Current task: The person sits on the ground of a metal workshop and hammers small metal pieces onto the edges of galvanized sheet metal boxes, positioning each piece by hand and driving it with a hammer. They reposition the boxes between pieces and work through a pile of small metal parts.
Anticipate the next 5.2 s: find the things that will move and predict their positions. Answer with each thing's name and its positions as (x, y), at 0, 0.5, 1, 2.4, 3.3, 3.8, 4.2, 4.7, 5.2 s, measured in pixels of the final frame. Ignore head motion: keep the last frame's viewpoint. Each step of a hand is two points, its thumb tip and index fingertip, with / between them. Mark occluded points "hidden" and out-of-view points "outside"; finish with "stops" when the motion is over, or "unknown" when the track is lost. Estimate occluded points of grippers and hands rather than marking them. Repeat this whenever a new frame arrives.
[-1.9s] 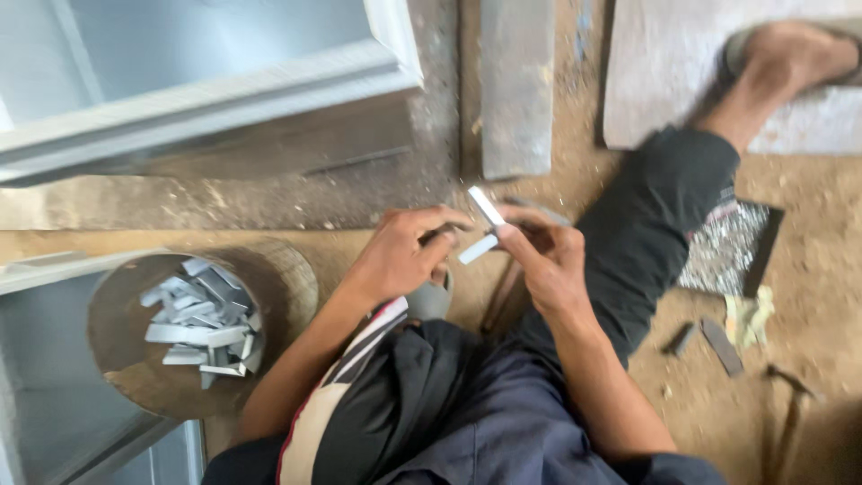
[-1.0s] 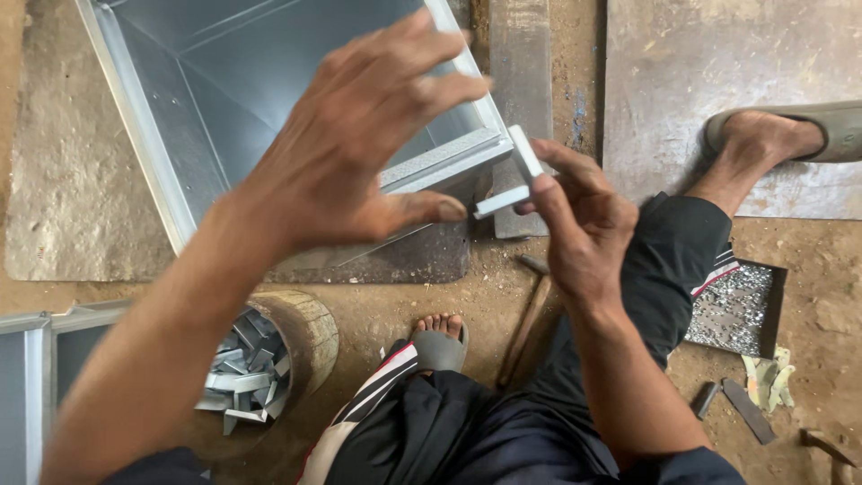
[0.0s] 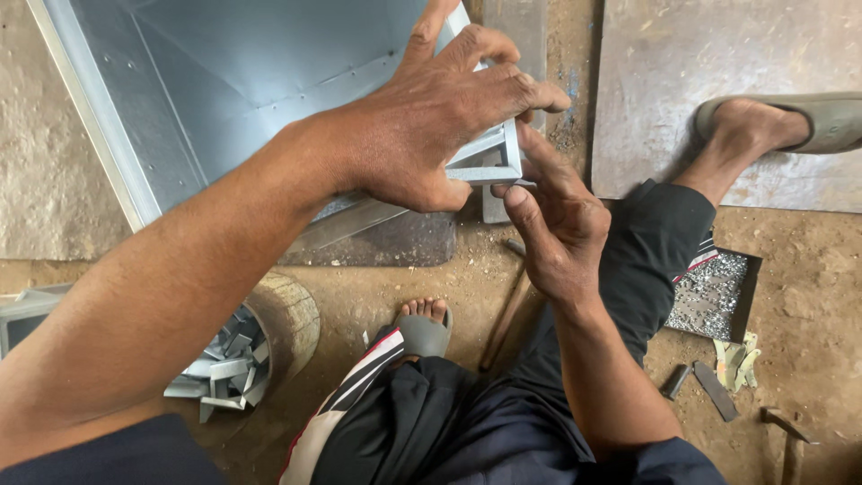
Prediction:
galvanized sheet metal box: (263, 94) (273, 95) (273, 95) (273, 95) (267, 73) (392, 183) (413, 186) (257, 67) (242, 65)
L-shaped metal corner piece: (506, 167) (555, 112) (591, 141) (535, 206) (504, 119) (461, 124) (481, 119) (510, 111) (499, 118)
wooden-handled hammer: (509, 303) (509, 303) (509, 303) (509, 303) (509, 303) (518, 297) (564, 313) (566, 207) (562, 202)
left hand: (448, 191)/(562, 102) (531, 160)/(563, 24) (564, 181)/(565, 137) (509, 246)/(521, 232) (480, 157)/(536, 84) (458, 178)/(497, 128) (468, 196)/(523, 139) (469, 145)/(571, 24) (471, 144)/(570, 23)
right hand: (510, 192)/(525, 136) (552, 141)/(566, 101) (606, 174)/(575, 170) (565, 220)/(541, 204) (530, 138)/(522, 140) (499, 298)/(515, 302) (550, 285)/(550, 299) (577, 208)/(529, 240) (544, 209)/(501, 230)

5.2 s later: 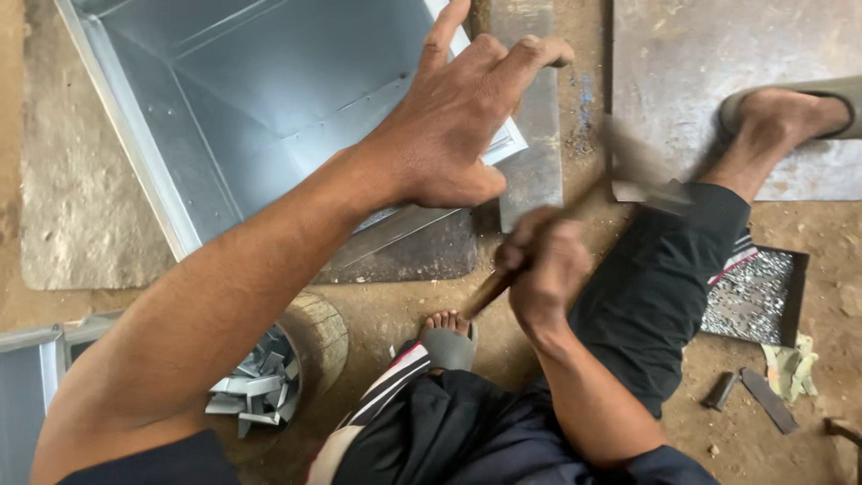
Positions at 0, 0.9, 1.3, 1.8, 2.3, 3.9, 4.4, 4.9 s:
galvanized sheet metal box: (276, 115) (269, 118) (276, 119) (369, 117) (438, 196) (405, 163) (373, 168) (373, 169)
L-shaped metal corner piece: (506, 141) (505, 136) (503, 136) (508, 140) (507, 176) hidden hidden hidden
wooden-handled hammer: (572, 216) (554, 217) (525, 220) (544, 283) (591, 304) stops
left hand: (482, 167)/(566, 52) (487, 157)/(560, 71) (491, 155)/(564, 56) (501, 172)/(562, 80) (501, 201)/(558, 121) unknown
right hand: (558, 222)/(518, 245) (531, 221)/(495, 238) (524, 223)/(490, 248) (535, 283)/(525, 312) (545, 243)/(548, 256) (541, 204)/(554, 225) (553, 208)/(547, 205) (554, 220)/(559, 203)

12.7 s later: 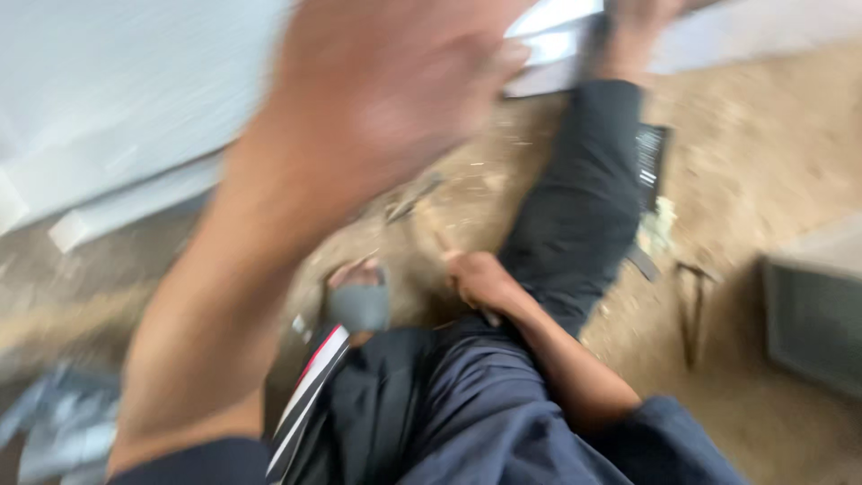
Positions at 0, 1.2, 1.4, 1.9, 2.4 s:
galvanized sheet metal box: (162, 101) (330, 27) (375, 0) outside (618, 26)
wooden-handled hammer: (444, 249) (466, 251) stops
left hand: (489, 80)/outside (273, 157)/(204, 112) (269, 159)/(189, 91) (550, 79)/outside (591, 51)/outside
right hand: (447, 255)/(459, 277) (484, 111)/(498, 68) (534, 85)/(538, 69) (558, 76)/(541, 90) (606, 199)/(620, 185)

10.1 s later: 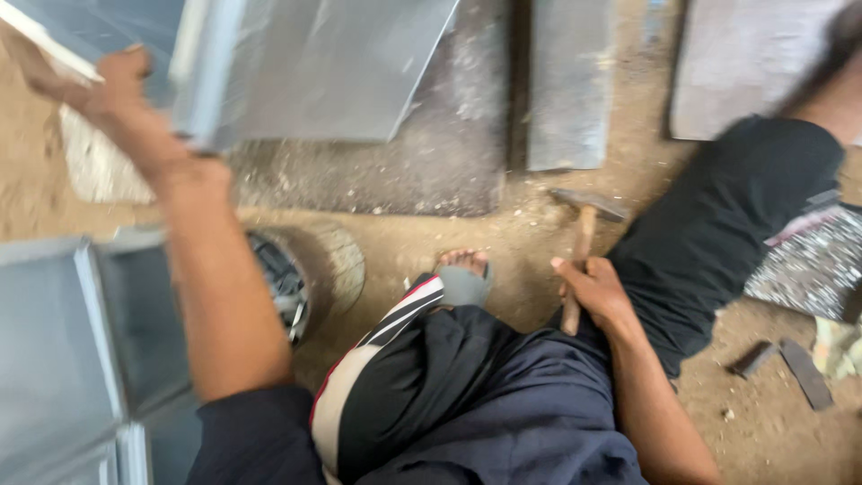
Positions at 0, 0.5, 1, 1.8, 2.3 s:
galvanized sheet metal box: (229, 61) (245, 90) (266, 129) stops
wooden-handled hammer: (580, 249) (589, 251) (585, 252) (547, 270) (547, 270)
L-shaped metal corner piece: hidden hidden hidden (447, 225) (501, 243)
left hand: (155, 69)/(55, 37) (272, 191)/(273, 180) unknown
right hand: (558, 263)/(565, 283) (569, 265)/(573, 264) (573, 267)/(582, 255) (514, 235)/(509, 209) (512, 251)/(509, 224)

